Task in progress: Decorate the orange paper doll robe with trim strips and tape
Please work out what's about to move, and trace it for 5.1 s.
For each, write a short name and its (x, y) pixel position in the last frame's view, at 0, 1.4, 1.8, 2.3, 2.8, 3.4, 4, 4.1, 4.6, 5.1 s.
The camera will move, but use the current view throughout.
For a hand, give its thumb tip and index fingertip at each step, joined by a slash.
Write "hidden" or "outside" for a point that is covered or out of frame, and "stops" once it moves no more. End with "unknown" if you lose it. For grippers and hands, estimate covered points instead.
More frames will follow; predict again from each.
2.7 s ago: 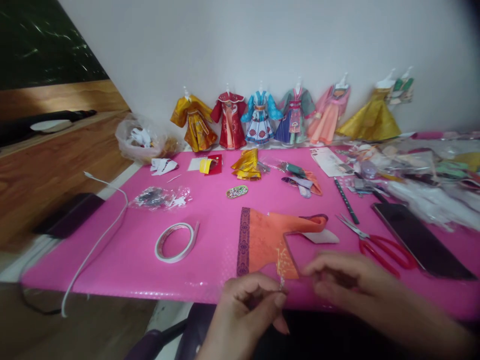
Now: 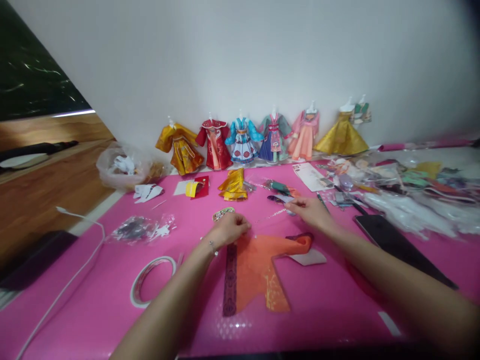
silver rhinestone trim strip: (270, 217) (275, 280) (275, 290) (278, 306) (273, 314) (266, 290) (272, 285) (268, 285) (240, 279) (262, 291)
left hand: (254, 224)/(248, 232) (281, 284)/(275, 287) (274, 301)/(276, 307) (282, 305)/(278, 317) (271, 298)/(272, 310) (258, 281)/(264, 281) (282, 297)/(276, 302) (277, 294)/(271, 302) (232, 269)/(232, 277) (270, 293)/(262, 299)
right hand: (284, 203)/(288, 209) (273, 236)/(272, 247) (276, 289)/(277, 304) (279, 287)/(288, 308) (297, 263)/(304, 282) (290, 270)/(298, 299) (271, 301)/(284, 316) (272, 309)/(284, 318) (279, 306)/(290, 317) (292, 302)/(282, 307)

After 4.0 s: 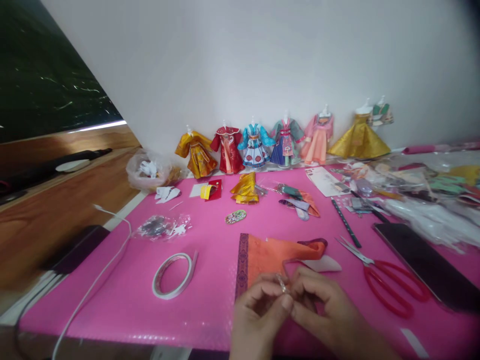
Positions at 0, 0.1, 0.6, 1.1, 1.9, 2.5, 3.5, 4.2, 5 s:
silver rhinestone trim strip: (283, 286) (279, 285) (252, 276) (273, 290) (302, 331) (295, 312) (327, 323) (315, 315) (304, 289)
left hand: (293, 297)/(287, 302) (288, 293)/(282, 301) (245, 266)/(245, 274) (280, 292)/(273, 298) (303, 348)/(294, 343) (294, 325)/(293, 320) (268, 309)/(269, 301) (322, 329)/(307, 336) (303, 305)/(297, 317)
right hand: (282, 302)/(295, 317) (282, 309)/(295, 320) (290, 307)/(300, 319) (302, 304)/(292, 308) (290, 300)/(291, 324) (300, 293)/(314, 311) (320, 303)/(332, 325) (308, 298)/(322, 313) (303, 294)/(316, 317)

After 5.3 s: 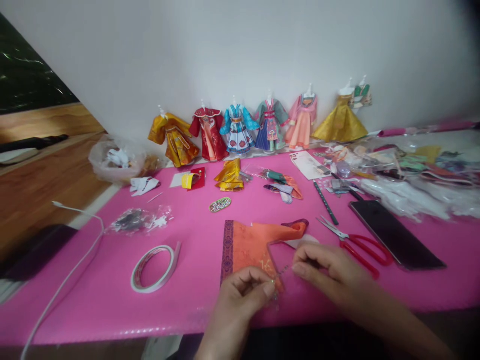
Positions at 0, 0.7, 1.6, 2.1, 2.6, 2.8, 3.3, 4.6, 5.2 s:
silver rhinestone trim strip: (276, 292) (150, 315) outside outside (110, 359) outside outside outside (133, 356)
left hand: (277, 284)/(271, 293) (150, 305)/(146, 330) outside outside outside outside outside outside outside
right hand: (292, 262)/(307, 281) (223, 334)/(223, 354) outside outside outside (102, 355)/outside (130, 320)/(159, 305) (112, 321)/(143, 306) (157, 323)/(178, 292)

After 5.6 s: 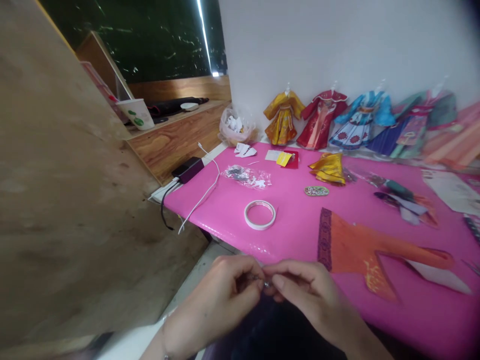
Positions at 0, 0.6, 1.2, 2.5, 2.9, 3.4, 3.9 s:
silver rhinestone trim strip: (266, 285) (264, 302) (272, 280) (265, 259) (260, 257) (258, 262) (257, 262)
left hand: (257, 286)/(265, 298) (255, 277)/(256, 287) (269, 285)/(264, 291) (260, 262)/(265, 267) (254, 261)/(260, 271) (244, 252)/(250, 260) (248, 243)/(248, 260)
right hand: (269, 277)/(257, 276) (266, 290)/(270, 299) (273, 275)/(270, 280) (268, 259)/(269, 276) (264, 258)/(267, 275) (261, 261)/(264, 277) (261, 261)/(261, 277)

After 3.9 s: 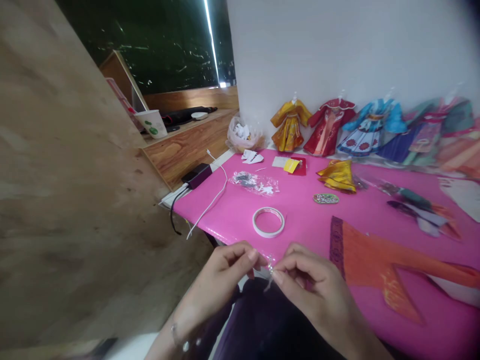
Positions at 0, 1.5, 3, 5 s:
silver rhinestone trim strip: (270, 271) (270, 263) (286, 274) (369, 202)
left hand: (261, 251)/(261, 269) (272, 263)/(263, 275) (285, 266)/(288, 268) (362, 287)/(373, 286)
right hand: (274, 270)/(275, 287) (272, 263)/(280, 280) (280, 250)/(287, 266) (398, 185)/(389, 186)

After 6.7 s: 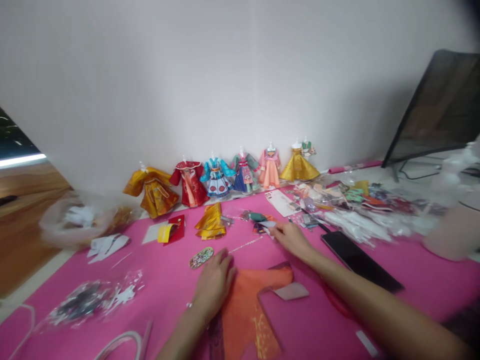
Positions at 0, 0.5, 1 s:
left hand: (231, 267)/(233, 259) (218, 258)/(218, 256) (223, 265)/(224, 254)
right hand: (267, 229)/(271, 231) outside (464, 206)/outside

